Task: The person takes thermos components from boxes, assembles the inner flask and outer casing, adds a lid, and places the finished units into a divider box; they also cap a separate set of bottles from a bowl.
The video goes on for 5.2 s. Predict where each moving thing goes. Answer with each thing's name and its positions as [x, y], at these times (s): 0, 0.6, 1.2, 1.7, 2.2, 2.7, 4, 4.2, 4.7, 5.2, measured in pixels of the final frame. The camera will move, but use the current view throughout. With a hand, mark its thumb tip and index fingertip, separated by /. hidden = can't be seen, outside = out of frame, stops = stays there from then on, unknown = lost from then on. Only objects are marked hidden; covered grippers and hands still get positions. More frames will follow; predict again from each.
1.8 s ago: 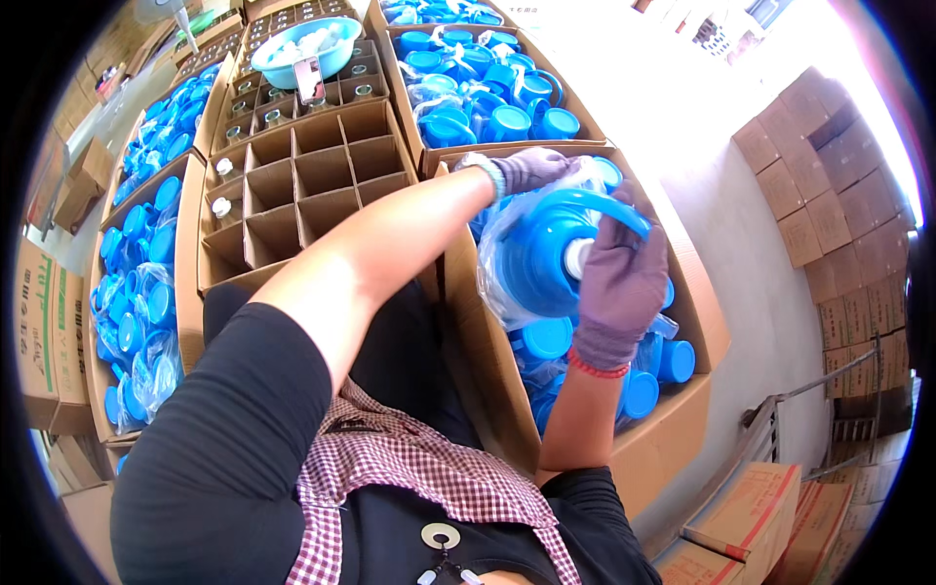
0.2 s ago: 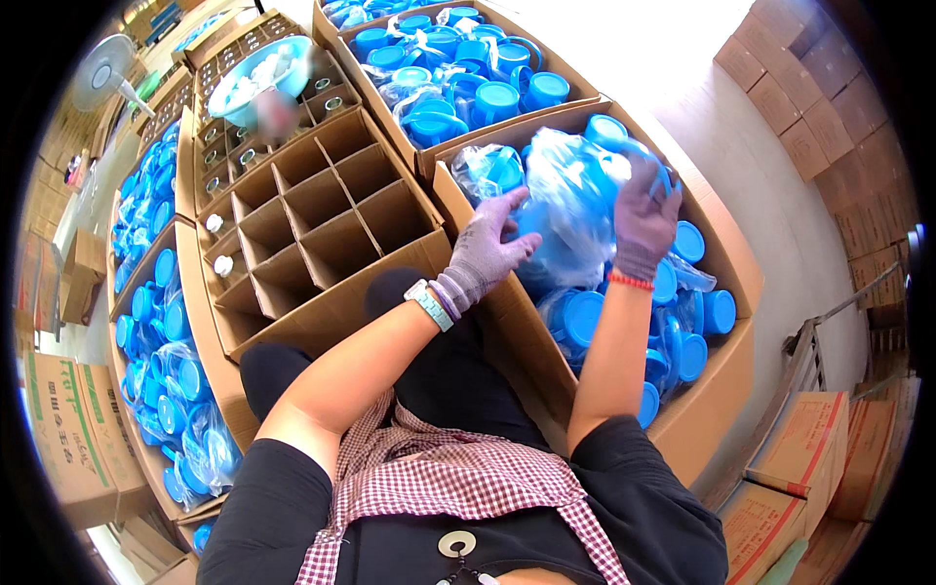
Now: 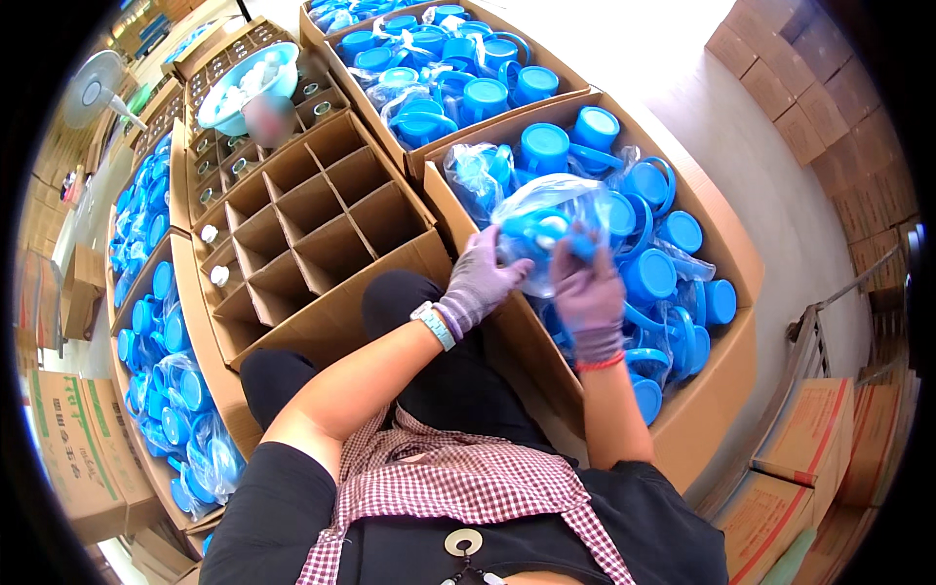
blue thermos in plastic bag: [547, 238] [529, 250] stops
blue thermos casing body with handle and bag: [477, 187] [477, 187] [477, 187] [477, 187] [470, 177] [89, 499] [304, 347] [273, 338] [312, 359] [297, 359]
blue thermos casing top with spout: hidden hidden [471, 172] [471, 172] [462, 166] hidden [238, 267] [215, 261] [244, 271] [227, 267]
blue cup lid: [480, 170] [480, 170] [475, 120] [544, 232] hidden hidden [513, 235] stops
left hand: [525, 266]/[501, 221] [497, 274]/[488, 246] [498, 268]/[492, 245] [495, 267]/[488, 244] [489, 254]/[484, 233] [263, 430]/[127, 270] [222, 341]/[243, 315] [207, 315]/[218, 288] [235, 333]/[243, 314] [209, 335]/[227, 304]
right hand: [611, 246]/[594, 232] [511, 146]/[513, 138] [490, 144]/[495, 89] [522, 198]/[541, 191] [469, 159]/[481, 163] unknown

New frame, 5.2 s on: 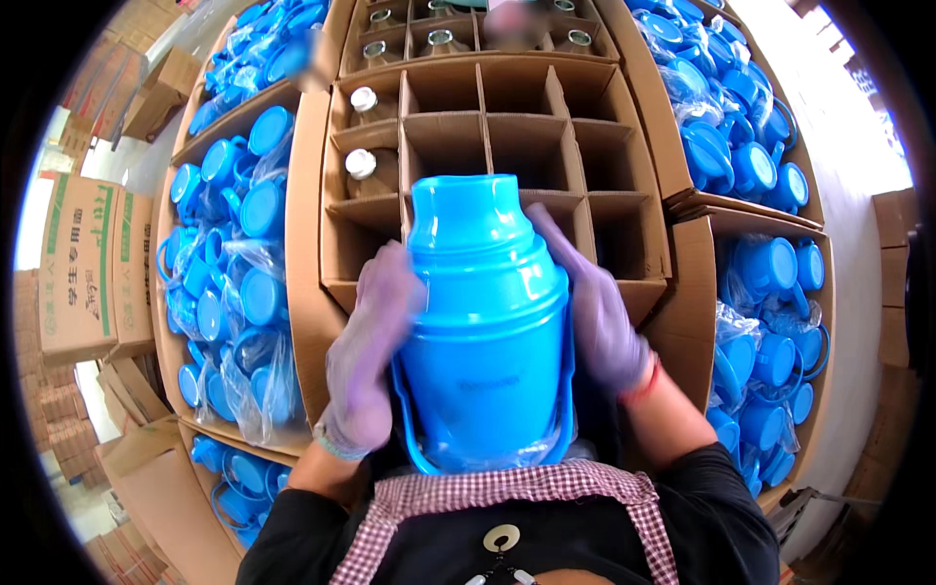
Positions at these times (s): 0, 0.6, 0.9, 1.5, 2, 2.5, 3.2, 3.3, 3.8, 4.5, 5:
blue thermos casing body with handle and bag: [483, 392] [463, 401] [491, 392] [505, 371] [505, 371] [505, 371] [505, 371] [505, 371] [505, 371] [503, 424] [479, 400]
blue thermos casing top with spout: [475, 249] [463, 252] [482, 248] [344, 155] [226, 229] [201, 264] [273, 193] [346, 123] [483, 262] [474, 307] [449, 288]
silver glass inner flask with white stopper: [367, 174] [367, 174] [367, 174] [360, 177] [355, 179] [232, 87] [475, 243] [476, 273] hidden hidden hidden
left hand: [370, 334]/[404, 266] [328, 303]/[367, 245] [389, 336]/[400, 274] [278, 199]/[327, 125] [195, 278]/[218, 209] [156, 260]/[181, 181] [190, 180]/[269, 113] [244, 121]/[333, 77] [413, 204]/[508, 181] [440, 257]/[477, 204] [437, 239]/[475, 215]
right hand: [570, 279]/[536, 221] [554, 344]/[545, 224] [608, 247]/[574, 207] [432, 159]/[431, 84] [378, 183]/[357, 155] unknown

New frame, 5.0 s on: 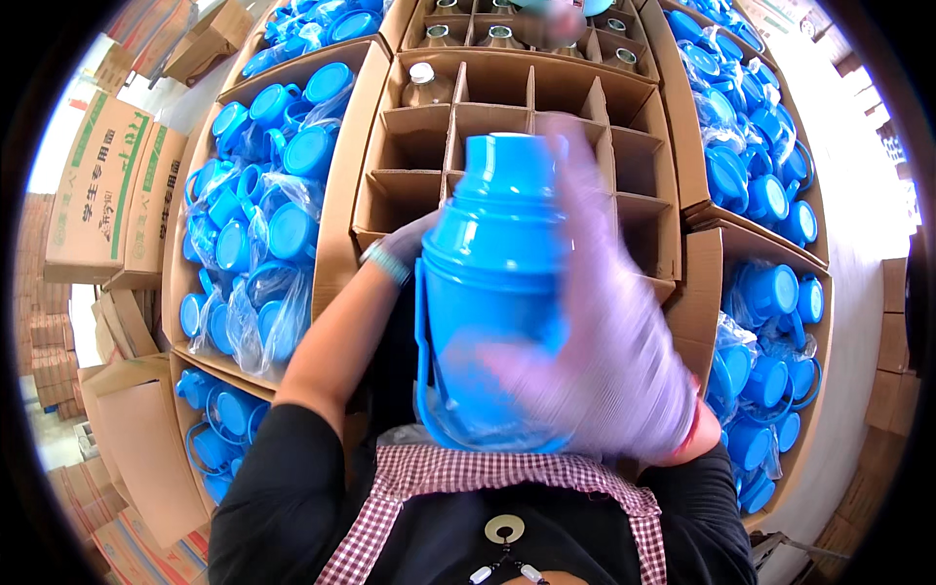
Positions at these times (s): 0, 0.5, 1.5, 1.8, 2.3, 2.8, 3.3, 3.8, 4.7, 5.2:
blue thermos casing body with handle and bag: [490, 358] [466, 466] [536, 454] [486, 480] [520, 473] [551, 460] [526, 467] [508, 471] [447, 314] [458, 288]
blue thermos casing top with spout: [505, 212] [440, 474] [620, 536] outside outside [597, 537] [579, 573] outside [138, 345] [156, 277]
left hand: [493, 181]/[521, 180] [446, 289]/[472, 202] [520, 542]/[535, 412] [426, 575]/[501, 477] [464, 560]/[486, 432] [531, 530]/[505, 392] [491, 563]/[519, 429] [476, 534]/[474, 518] [237, 361]/[257, 307] [263, 383]/[296, 332]
right hand: [482, 334]/[507, 162] outside/[346, 545] [645, 557]/[691, 466] outside outside [657, 578]/[655, 522] outside/[640, 565] outside [583, 484]/[606, 489] [632, 423]/[614, 383]

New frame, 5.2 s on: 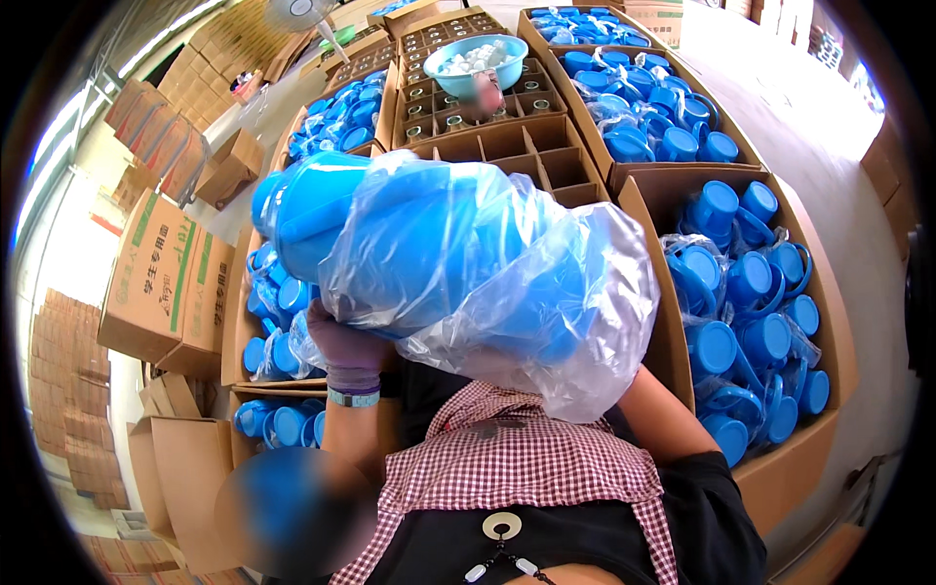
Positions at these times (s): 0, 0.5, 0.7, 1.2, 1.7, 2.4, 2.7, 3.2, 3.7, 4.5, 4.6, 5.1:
blue thermos casing body with handle and bag: [446, 260] [461, 257] [443, 257] [464, 328] [475, 333] [534, 326] [497, 251] [703, 199] [673, 197] [655, 182] [670, 187] [680, 200]
blue thermos casing top with spout: [285, 208] [286, 207] [281, 197] [364, 247] [402, 224] [468, 287] [624, 282] [755, 240] [602, 141] [581, 127] [598, 131] [643, 162]
left hand: [325, 297]/[347, 265] [333, 296]/[354, 264] [315, 300]/[338, 265] [316, 326]/[359, 289] [365, 307]/[379, 295] [374, 321]/[382, 284] [546, 288]/[532, 268] [697, 261]/[694, 234] [662, 186]/[664, 194] [652, 184]/[651, 193] [663, 188]/[662, 196] [730, 222]/[719, 216]
right hand: [585, 295]/[559, 274] [576, 293]/[561, 264] [569, 289]/[548, 273] [550, 337]/[518, 329] [581, 363]/[562, 352] [647, 321]/[624, 232] [704, 306]/[630, 272] [762, 279]/[780, 218] [701, 230]/[698, 225] [728, 194]/[743, 192] [726, 184]/[741, 185] [689, 191]/[685, 177]

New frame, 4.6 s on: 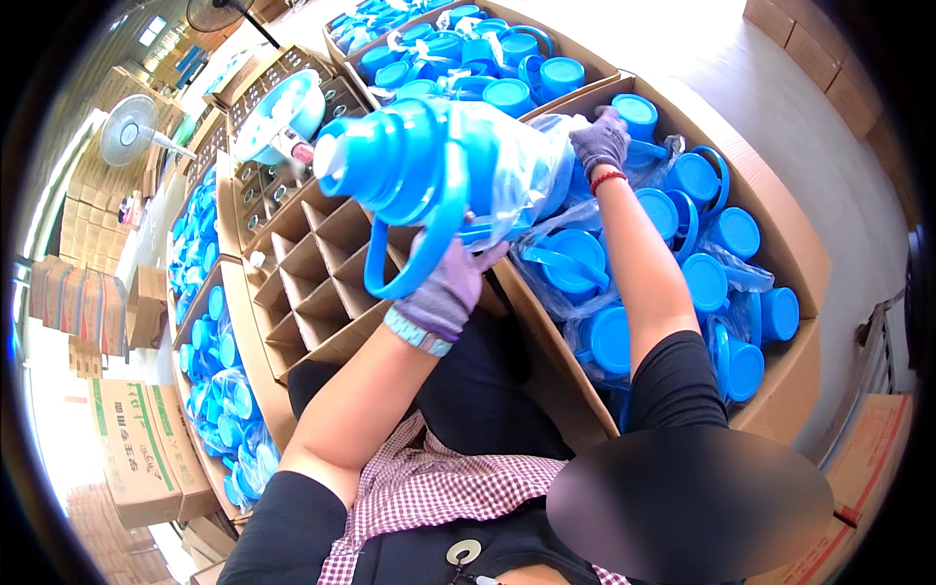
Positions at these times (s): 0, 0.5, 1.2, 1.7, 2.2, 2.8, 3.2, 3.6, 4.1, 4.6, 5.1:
blue thermos casing body with handle and bag: [494, 171] [510, 184] [522, 212] stops
blue thermos casing top with spout: [377, 158] [443, 164] [516, 203] stops
blue cup lid: hidden hidden [400, 254] [430, 266] [447, 273] [505, 187] [513, 189] stops
left hand: [461, 199]/[465, 210] [567, 203]/[561, 188] [532, 290]/[541, 250] [337, 296]/[342, 280] [330, 320]/[340, 301] [322, 301]/[334, 287] [326, 378]/[313, 361] [302, 370]/[297, 356] [316, 388]/[309, 369] [330, 385]/[325, 367] [335, 384]/[329, 368]
right hand: [579, 120]/[600, 110] [528, 157]/[518, 141] [507, 66]/[460, 73] [452, 280]/[454, 271] [444, 274]/[441, 250] [516, 208]/[493, 155] [444, 290]/[437, 263] [442, 279]/[436, 256] [688, 217]/[709, 207] [652, 197]/[665, 180] [559, 149]/[586, 113]

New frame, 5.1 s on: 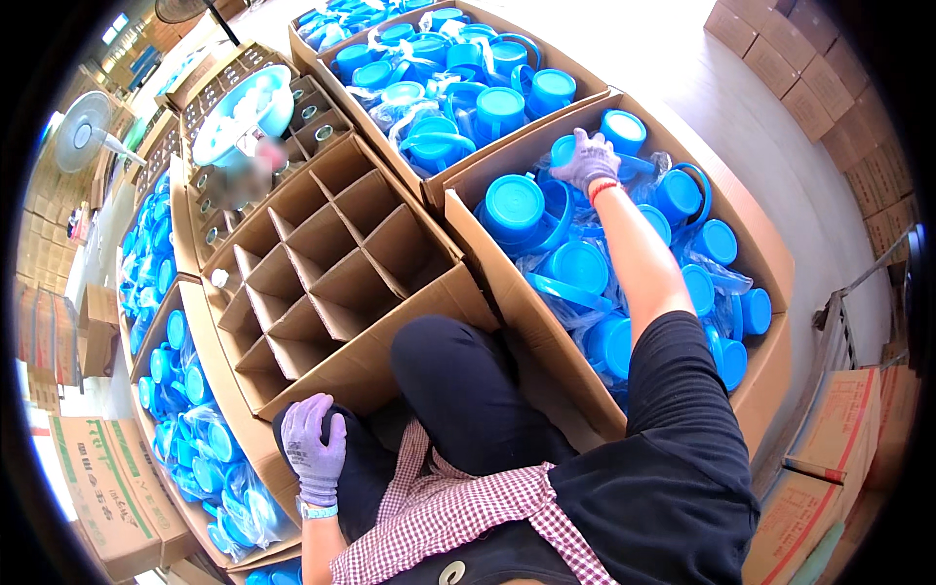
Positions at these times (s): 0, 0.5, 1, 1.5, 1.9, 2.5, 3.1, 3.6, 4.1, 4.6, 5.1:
blue cup lid: [622, 133] [622, 133] [629, 107] [624, 135] stops
blue cup lid: [665, 420] [665, 420] [665, 420] [665, 420] [665, 420] [665, 420] [665, 420] [665, 420] [665, 420] [665, 420] [692, 413]
left hand: [337, 420]/[329, 403] [342, 412]/[334, 394] [345, 406]/[337, 389] [349, 403]/[341, 386] [349, 403]/[342, 387] [350, 402]/[344, 385] [350, 410]/[341, 396] stops
right hand: [557, 163]/[584, 128] [556, 171]/[579, 133] [623, 110]/[658, 102] [651, 153]/[659, 134] [684, 192]/[697, 146] [649, 191]/[666, 165] [569, 293]/[578, 223] [567, 272]/[565, 236] [633, 357]/[646, 296] [615, 367]/[629, 305] [692, 418]/[719, 373]

